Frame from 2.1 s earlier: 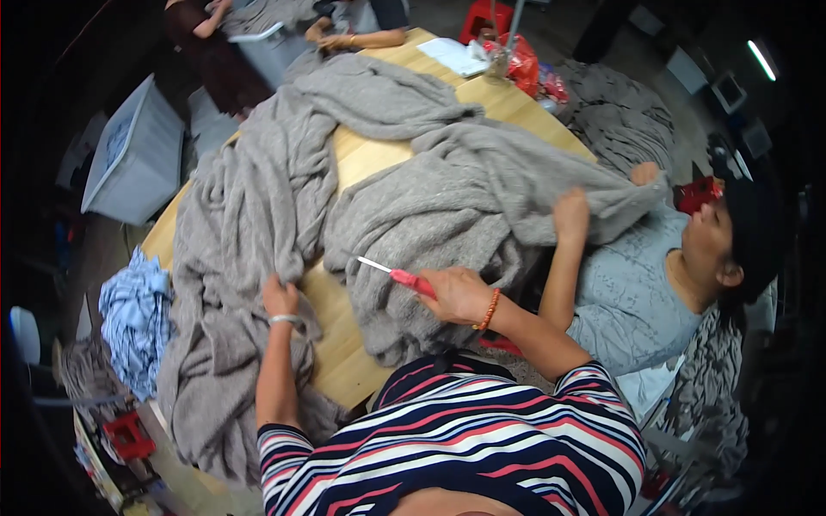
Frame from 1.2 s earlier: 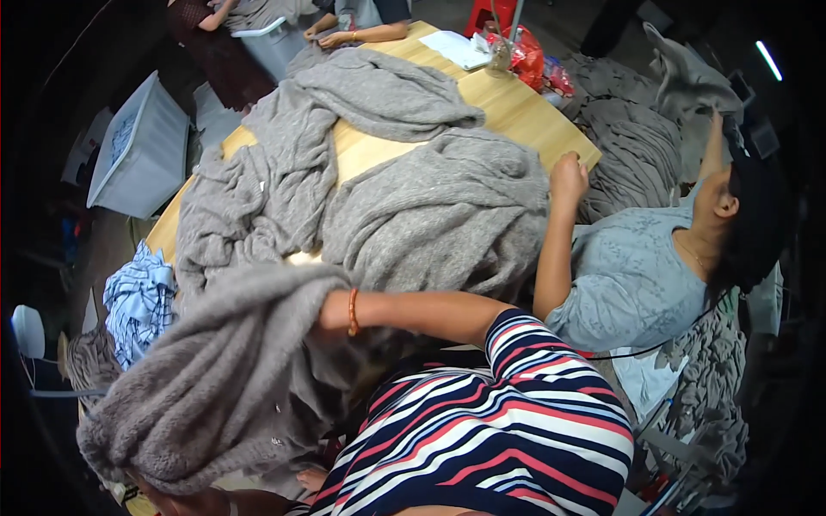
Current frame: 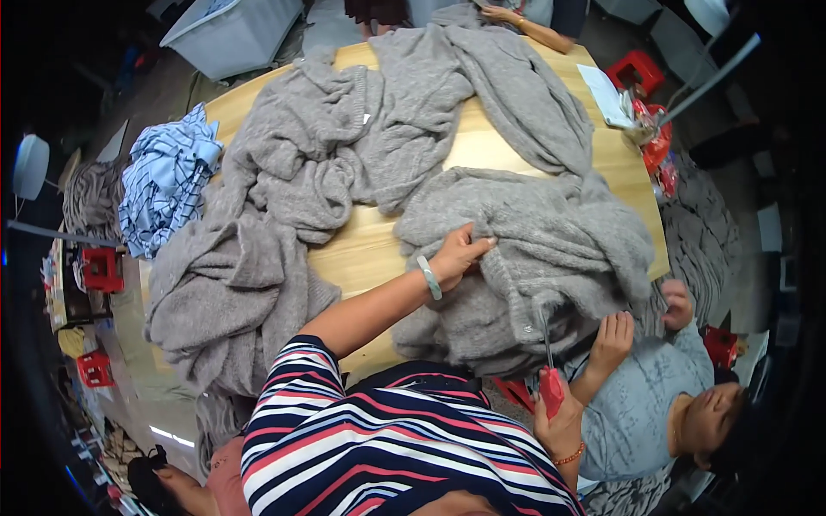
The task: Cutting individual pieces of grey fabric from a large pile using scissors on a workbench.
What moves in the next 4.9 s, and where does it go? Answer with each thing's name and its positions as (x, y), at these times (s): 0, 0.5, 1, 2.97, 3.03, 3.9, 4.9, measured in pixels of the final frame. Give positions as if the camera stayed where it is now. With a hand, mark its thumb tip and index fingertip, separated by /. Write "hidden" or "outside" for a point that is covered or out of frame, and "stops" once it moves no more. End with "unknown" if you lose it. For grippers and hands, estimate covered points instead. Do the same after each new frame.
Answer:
red-handled tool with long metal tip: (550, 374) (534, 369) (501, 370) (433, 257) (428, 246) (400, 181) (417, 225)
grey knit cardigan: (542, 258) (520, 250) (520, 250) (520, 250) (520, 250) hidden hidden
grey knit cardigan: (290, 155) (290, 155) (301, 138) (338, 196) (337, 196) (334, 184) (334, 193)
left hand: (493, 239)/(497, 230) (476, 220)/(478, 220) (338, 155)/(319, 123) (385, 186)/(381, 161) stops
right hand: (540, 395)/(550, 373) (521, 386)/(532, 375) (491, 383)/(499, 369) (442, 283)/(451, 268) (437, 274)/(446, 260) (410, 207)/(420, 200) (431, 240)/(440, 232)

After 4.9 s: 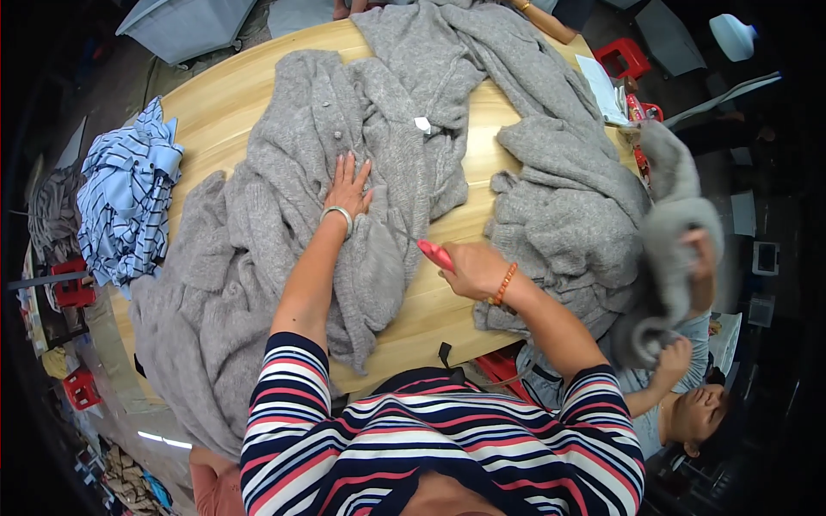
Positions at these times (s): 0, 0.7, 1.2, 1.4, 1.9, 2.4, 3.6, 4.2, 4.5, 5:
red-handled tool with long metal tip: (427, 248) (449, 216) (438, 198) (435, 193) (440, 215) (448, 178) (439, 192) (410, 220) (432, 223) (428, 279)
grey knit cardigan: (323, 206) (326, 204) (318, 208) (325, 199) (352, 197) (545, 330) (334, 226) (323, 225) stops
left hand: (371, 192)/(368, 162) (354, 161)/(349, 129) (362, 214)/(356, 183) (355, 287)/(332, 260) (429, 314)/(445, 302) (456, 401)/(555, 248) (338, 237)/(329, 219) (295, 295)/(294, 286) (359, 232)/(343, 200) (357, 229)/(343, 193)
right hand: (445, 265)/(452, 254) (459, 246)/(466, 230) (455, 228)/(461, 217) (446, 223)/(454, 216) (448, 247)/(457, 260) (453, 235)/(449, 242) (436, 239)/(448, 231) (422, 262)/(428, 242) (444, 257)/(454, 253) (448, 300)/(454, 294)

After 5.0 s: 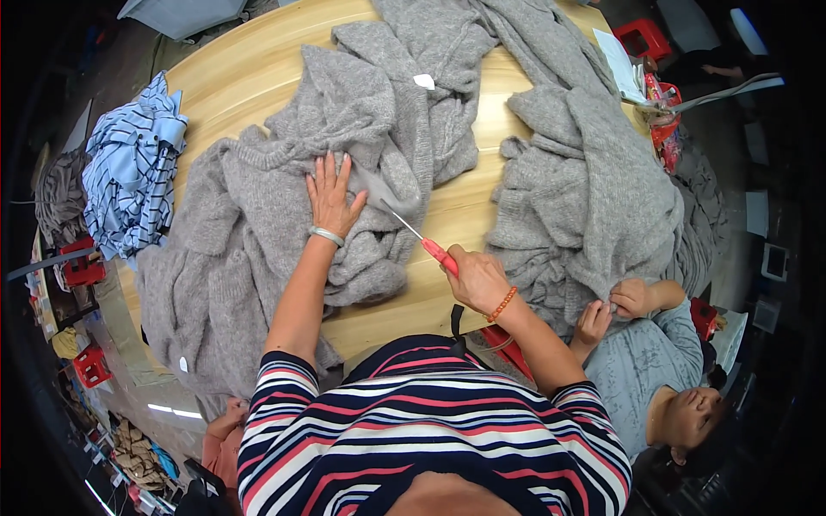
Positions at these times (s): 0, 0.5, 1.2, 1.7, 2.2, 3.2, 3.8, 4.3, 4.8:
red-handled tool with long metal tip: (430, 245) (426, 234) (419, 228) (436, 221) (435, 232) (400, 223) (372, 228) (418, 233) (387, 251)
grey knit cardigan: (329, 187) (326, 185) (324, 182) (327, 184) (325, 183) (329, 181) (320, 181) (312, 182) (309, 187)
left hand: (361, 193)/(346, 157) (377, 215)/(375, 181) (381, 219)/(375, 193) (400, 225)/(404, 206) (389, 213)/(385, 189) (332, 181)/(321, 139) (300, 167)/(300, 163) (276, 203)/(274, 180) (289, 200)/(300, 192)
right hand: (450, 267)/(457, 262) (442, 256)/(449, 249) (438, 248)/(446, 246) (455, 243)/(460, 233) (456, 252)/(463, 249) (430, 244)/(429, 231) (406, 255)/(407, 242) (439, 255)/(438, 241) (419, 271)/(416, 255)

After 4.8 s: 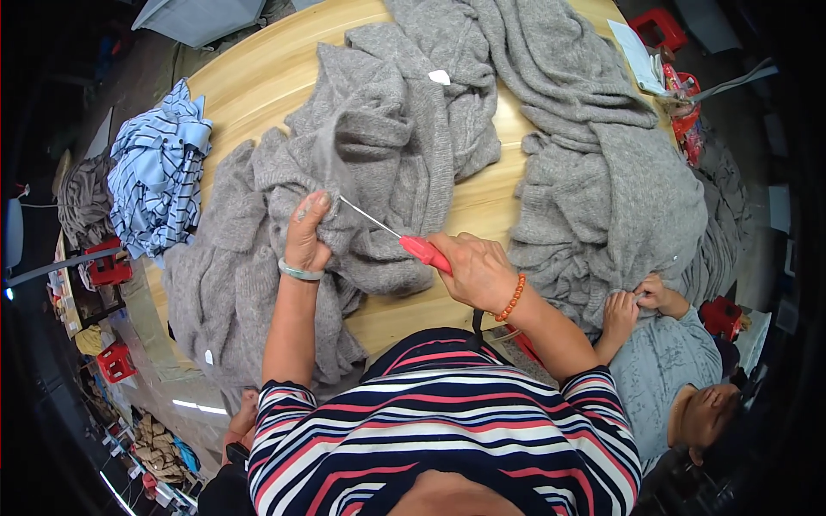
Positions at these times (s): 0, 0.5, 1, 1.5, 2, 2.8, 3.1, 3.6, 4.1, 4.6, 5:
red-handled tool with long metal tip: (410, 244) (415, 245) (408, 255) (427, 241) (410, 233) (437, 244) (447, 241) (457, 234) (472, 229) (475, 233) (470, 253)
grey knit cardigan: (336, 183) (339, 180) (342, 179) (339, 177) (338, 179) (343, 178) (350, 175) stops
left hand: (315, 196)/(327, 188) (317, 195)/(320, 189) (320, 192)/(322, 186) (289, 184)/(281, 172) (297, 195)/(289, 170) (365, 228)/(350, 231) (370, 233)/(362, 233) (371, 232)/(374, 229) (390, 224)/(376, 217) (394, 213)/(383, 208) (371, 197)/(362, 183)
right hand: (442, 263)/(439, 248) (445, 271)/(447, 257) (439, 273)/(438, 259) (457, 261)/(454, 248) (443, 257)/(437, 236) (470, 265)/(465, 246) (478, 263)/(474, 246) (486, 261)/(482, 245) (499, 248)/(493, 234) (501, 251)/(497, 238) (495, 271)/(491, 259)

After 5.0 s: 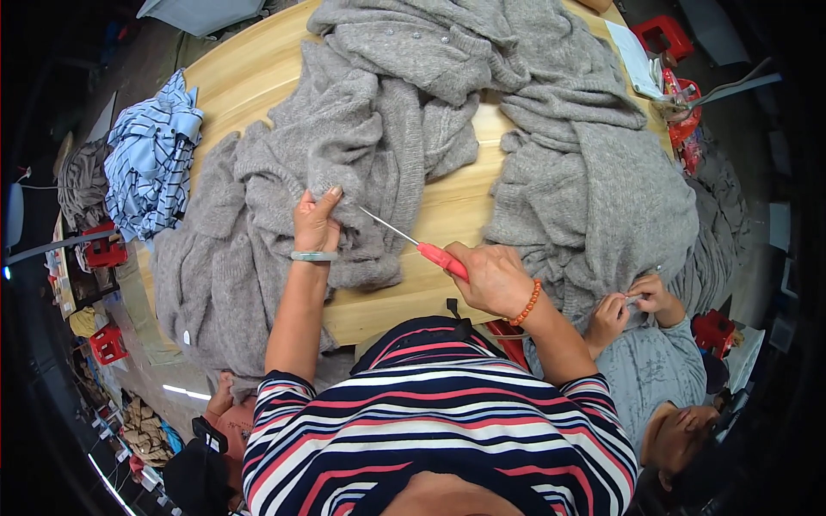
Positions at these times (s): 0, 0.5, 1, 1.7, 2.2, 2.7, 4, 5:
red-handled tool with long metal tip: (429, 250) (423, 254) (405, 268) (394, 272) (421, 257) (433, 237) (473, 222) (473, 222)
grey knit cardigan: (323, 168) (318, 188) (279, 211) (250, 224) (271, 212) (173, 222) (213, 235) (213, 235)
grey knit cardigan: (418, 135) (418, 135) (418, 135) (418, 135) (418, 135) (418, 135) (379, 161) (379, 193)
left hand: (337, 191)/(330, 177) (335, 196)/(323, 187) (312, 191)/(323, 184) (332, 228)/(322, 216) (289, 177)/(275, 166) (49, 317)/(45, 311) (358, 189)/(358, 181) (288, 244)/(280, 231)
right hand: (454, 270)/(452, 257) (455, 275)/(456, 267) (437, 291)/(436, 280) (423, 291)/(421, 279) (440, 278)/(436, 263) (457, 263)/(454, 249) (481, 244)/(484, 232) (483, 245)/(487, 235)

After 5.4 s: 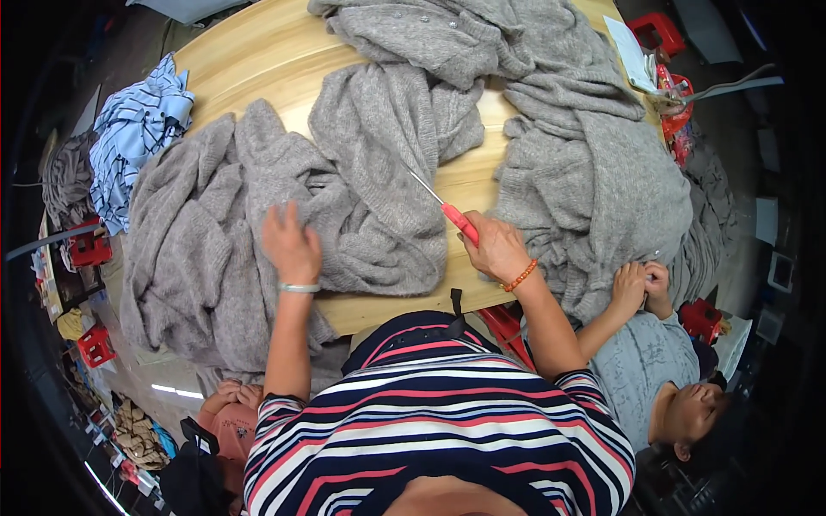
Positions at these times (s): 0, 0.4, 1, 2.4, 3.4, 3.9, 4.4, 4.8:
red-handled tool with long metal tip: (450, 213) (439, 238) (461, 224) (478, 219) (409, 209) (412, 197) (578, 162) (582, 192)
grey knit cardigan: (226, 219) (226, 219) (226, 219) (226, 219) (236, 216) (212, 236) stops
grey knit cardigan: (381, 181) (380, 171) (390, 174) (383, 185) (405, 197) (413, 204) (419, 216) (425, 217)
left hand: (310, 227)/(294, 203) (338, 153)/(319, 152) (341, 177)/(344, 168) (337, 226)/(331, 220) (315, 192)/(313, 170) (380, 265)/(375, 247) (361, 278)/(353, 262) (368, 223)/(367, 202)
right hand: (466, 234)/(469, 225) (455, 258)/(458, 246) (475, 247)/(477, 237) (487, 243)/(491, 232) (428, 230)/(430, 218) (429, 221)/(433, 207) (542, 193)/(547, 176) (551, 217)/(558, 201)

